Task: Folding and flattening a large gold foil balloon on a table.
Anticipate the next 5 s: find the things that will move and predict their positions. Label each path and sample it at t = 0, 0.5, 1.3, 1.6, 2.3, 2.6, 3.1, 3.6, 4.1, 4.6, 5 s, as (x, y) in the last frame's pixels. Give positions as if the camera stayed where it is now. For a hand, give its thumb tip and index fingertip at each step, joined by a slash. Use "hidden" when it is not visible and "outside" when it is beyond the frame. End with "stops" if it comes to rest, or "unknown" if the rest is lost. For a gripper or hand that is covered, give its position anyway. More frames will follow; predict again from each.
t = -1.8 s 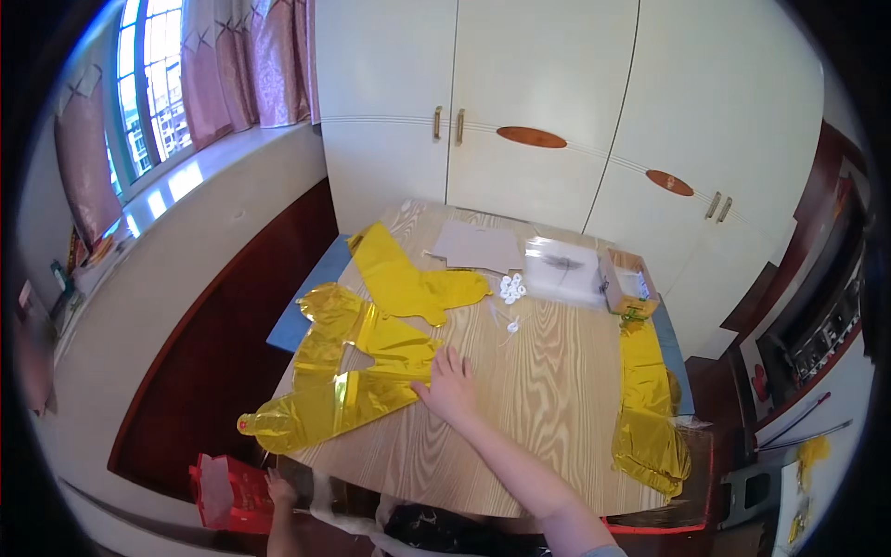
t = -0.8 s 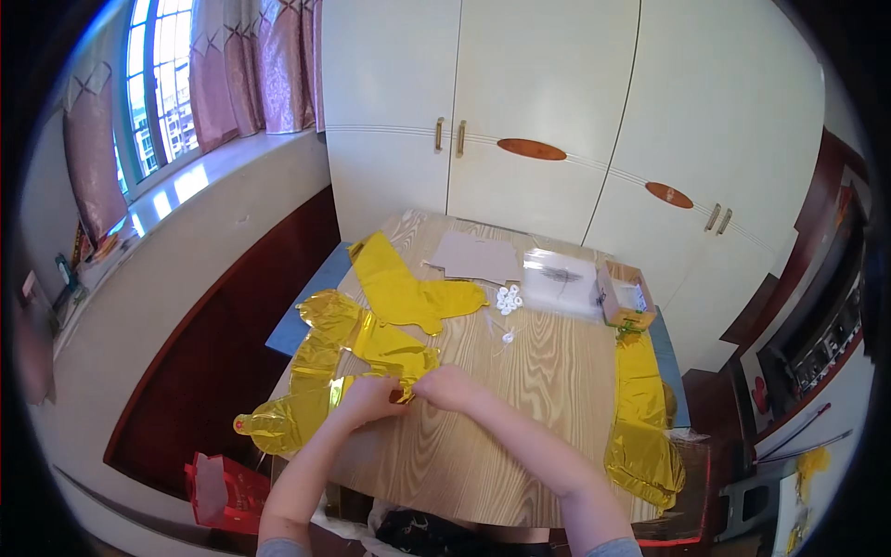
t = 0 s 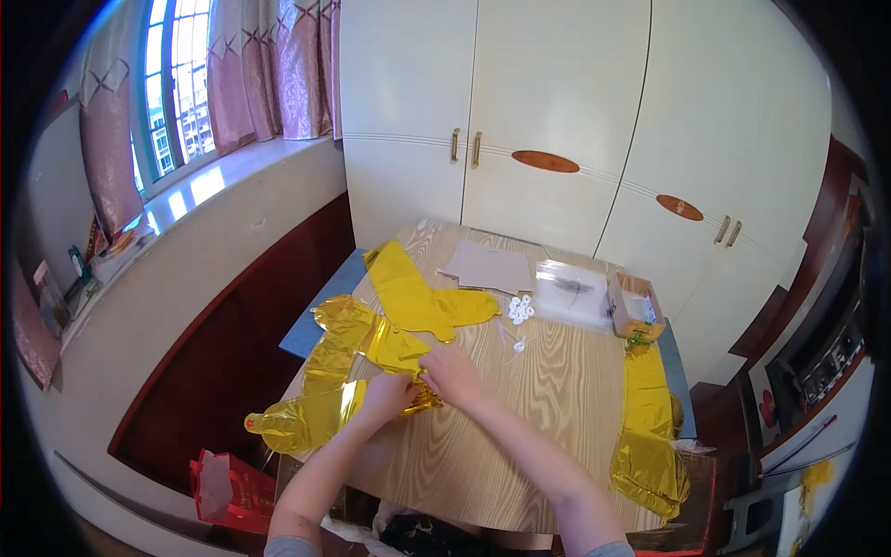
gold foil balloon sheet: (345, 368) (361, 378) (292, 314) (309, 304) (318, 289) (304, 293) (193, 298) (236, 435) (314, 515) (303, 519) (333, 506)
left hand: (414, 387)/(405, 387) (364, 345)/(355, 347) (239, 256)/(234, 259) (274, 258)/(266, 258) (305, 242)/(298, 241) (278, 234)/(270, 236) (136, 264)/(134, 265) (212, 418)/(211, 414) (305, 529)/(296, 518) (302, 522)/(298, 511) (334, 502)/(329, 499)
right hand: (423, 373)/(425, 367) (421, 397)/(433, 363) (419, 400)/(432, 363) (418, 391)/(429, 365) (357, 328)/(368, 313) (359, 327)/(375, 308) (360, 328)/(366, 318) (265, 471)/(257, 393) (327, 502)/(319, 492) outside/(380, 544) (460, 520)/(455, 505)

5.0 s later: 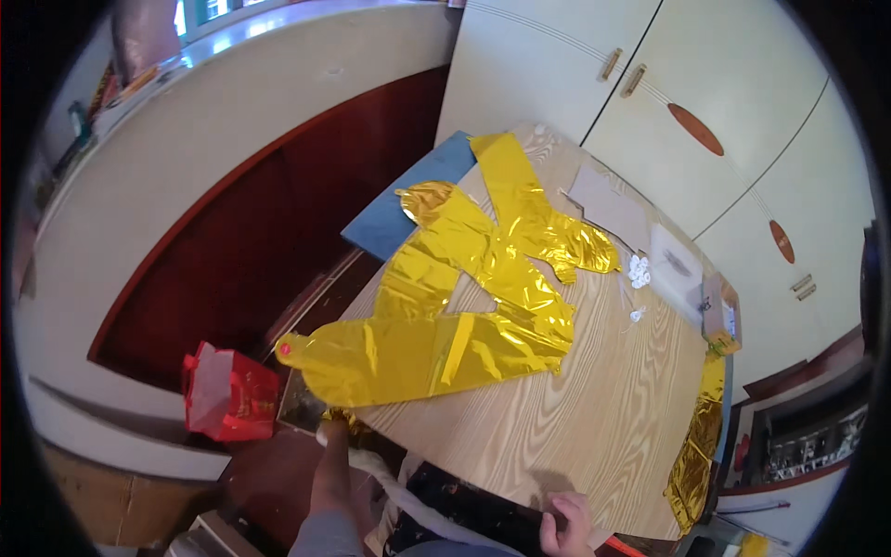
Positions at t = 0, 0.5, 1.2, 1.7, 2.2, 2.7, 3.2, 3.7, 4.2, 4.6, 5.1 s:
large gold foil balloon: (445, 306) (445, 306) (447, 306) (516, 372) (614, 437) (595, 433) (628, 411) (634, 415) (645, 424) stops
left hand: (341, 417)/(335, 413) (355, 414)/(352, 410) (317, 405)/(318, 403) (437, 483)/(471, 442) (503, 456)/(525, 446) (473, 401)/(494, 395) (553, 439)/(580, 423) (580, 503)/(597, 481) (614, 503)/(613, 492) (608, 513)/(617, 490) (614, 506)/(619, 496)
right hand: (544, 512)/(548, 498) (513, 521)/(529, 501) (488, 348)/(481, 307) (505, 454)/(518, 396) (576, 528)/(598, 489) (553, 548)/(555, 511) (592, 520)/(597, 491) (623, 503)/(621, 495) (639, 498)/(641, 489) (613, 508)/(621, 495) (638, 498)/(645, 488)

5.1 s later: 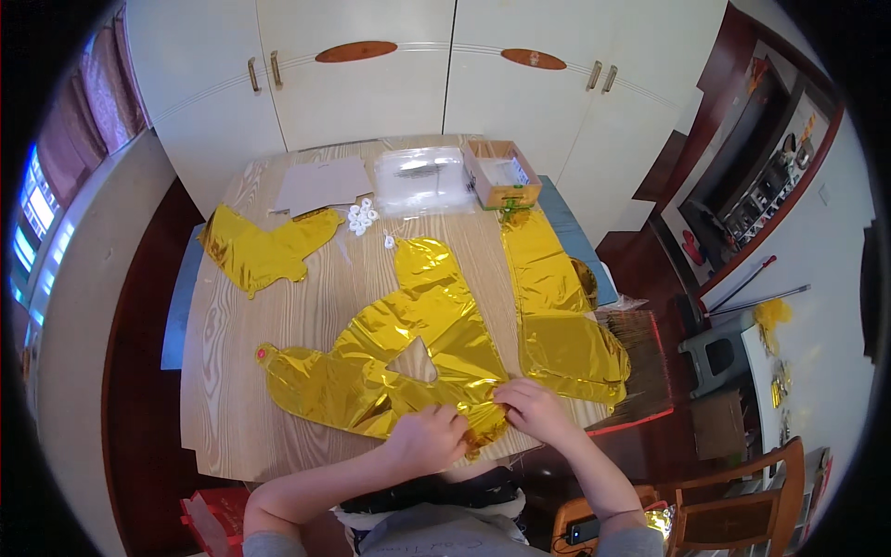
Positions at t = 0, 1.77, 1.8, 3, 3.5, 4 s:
large gold foil balloon: (404, 355) (399, 358) (399, 355) (355, 355) (350, 362) (346, 355)
left hand: (463, 439)/(458, 428) (362, 306)/(355, 307) (357, 302)/(349, 304) (255, 276)/(251, 276) (256, 416)/(244, 377) (259, 417)/(258, 413)
right hand: (505, 411)/(500, 399) (442, 397)/(442, 342) (441, 395)/(439, 340) (414, 404)/(400, 349) (364, 399)/(351, 349) (374, 331)/(378, 285)

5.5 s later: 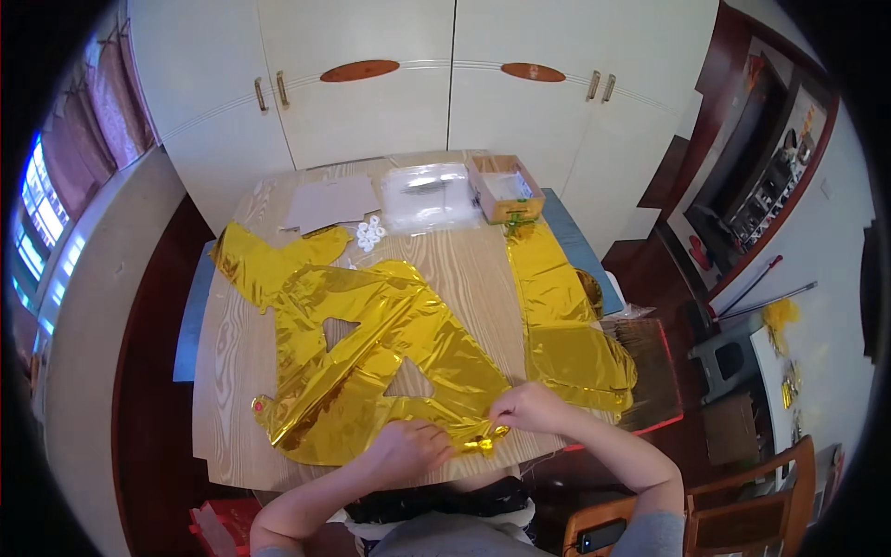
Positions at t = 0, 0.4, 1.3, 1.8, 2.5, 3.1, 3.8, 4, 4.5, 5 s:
left hand: (449, 456)/(440, 444) (463, 440)/(455, 432) (470, 417)/(456, 421) (474, 432)/(463, 434) (456, 415)/(447, 414) (439, 399)/(432, 397) (378, 376)/(371, 381) (343, 363)/(342, 371) (295, 340)/(298, 346) (261, 303)/(262, 315)
right hand: (494, 426)/(495, 419) (492, 427)/(494, 416) (495, 454)/(495, 436) (491, 436)/(495, 414) (467, 432)/(478, 392) (449, 402)/(458, 364) (419, 358)/(426, 324) (421, 355)/(429, 313) (421, 437)/(413, 386) (430, 455)/(416, 417)

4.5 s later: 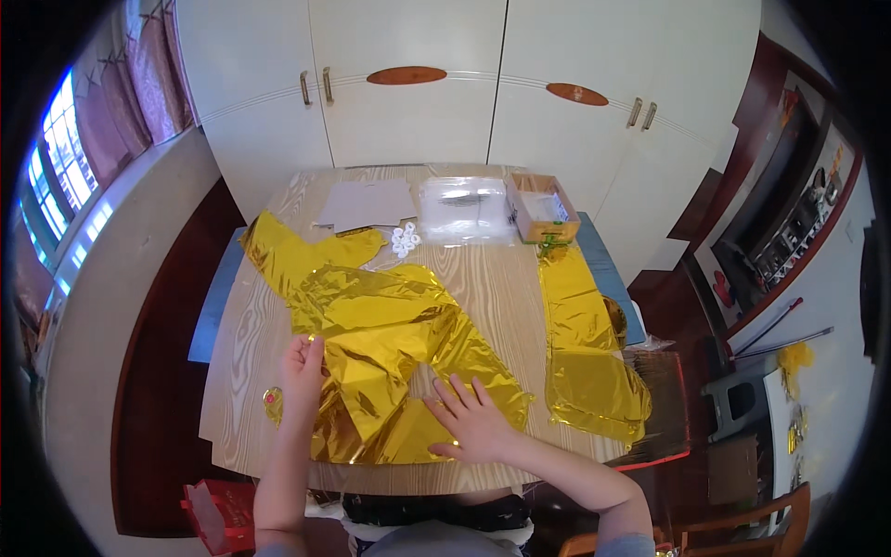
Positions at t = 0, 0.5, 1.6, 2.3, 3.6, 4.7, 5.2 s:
left hand: (319, 337)/(321, 344) (288, 295)/(287, 308) (353, 457)/(336, 447) (314, 418)/(304, 421) (385, 457)/(383, 426) (407, 450)/(400, 449) (404, 441)/(395, 437)
right hand: (432, 448)/(431, 396) (438, 466)/(430, 427) (422, 310)/(422, 284) (411, 280)/(416, 279) (495, 460)/(479, 444) (518, 440)/(521, 429) (530, 395)/(531, 388)

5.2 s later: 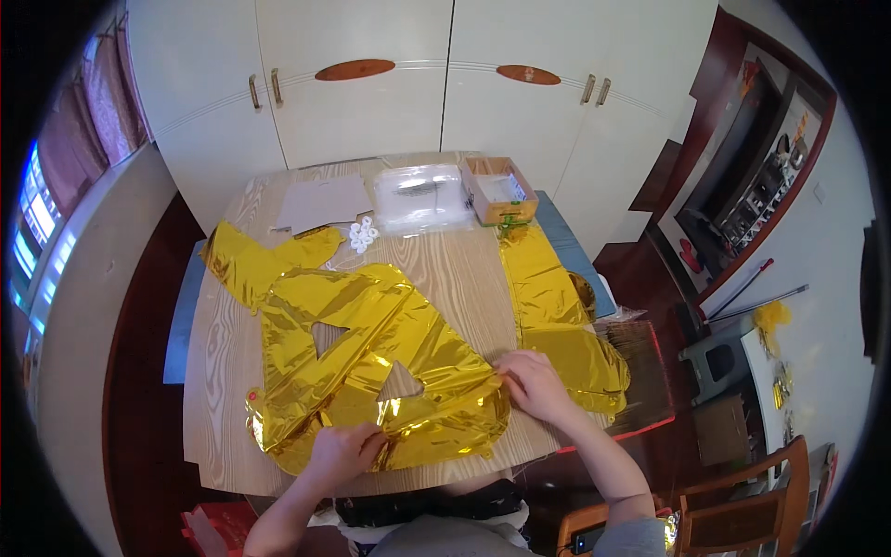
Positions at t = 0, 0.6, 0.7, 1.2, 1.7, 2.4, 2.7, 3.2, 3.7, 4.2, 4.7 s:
large gold foil balloon: (369, 365) (373, 374) (375, 369) (356, 363) (360, 370) (355, 372) (342, 367) (344, 365) (346, 369) (354, 370) (355, 371)
left hand: (384, 438)/(375, 435) (344, 407)/(337, 403) (333, 397)/(328, 393) (274, 345)/(274, 348) (265, 363)/(251, 345) (273, 399)/(265, 387) (318, 463)/(320, 456) (275, 429)/(269, 419) (282, 380)/(273, 385) (331, 417)/(318, 413) (311, 427)/(297, 412)
right hand: (504, 377)/(504, 371) (469, 333)/(475, 327) (454, 367)/(461, 354) (434, 404)/(429, 369) (457, 462)/(442, 431) (458, 461)/(447, 442) (413, 457)/(394, 438) (409, 458)/(391, 440) (381, 383)/(370, 356) (376, 313)/(371, 293) (378, 278)/(384, 276)

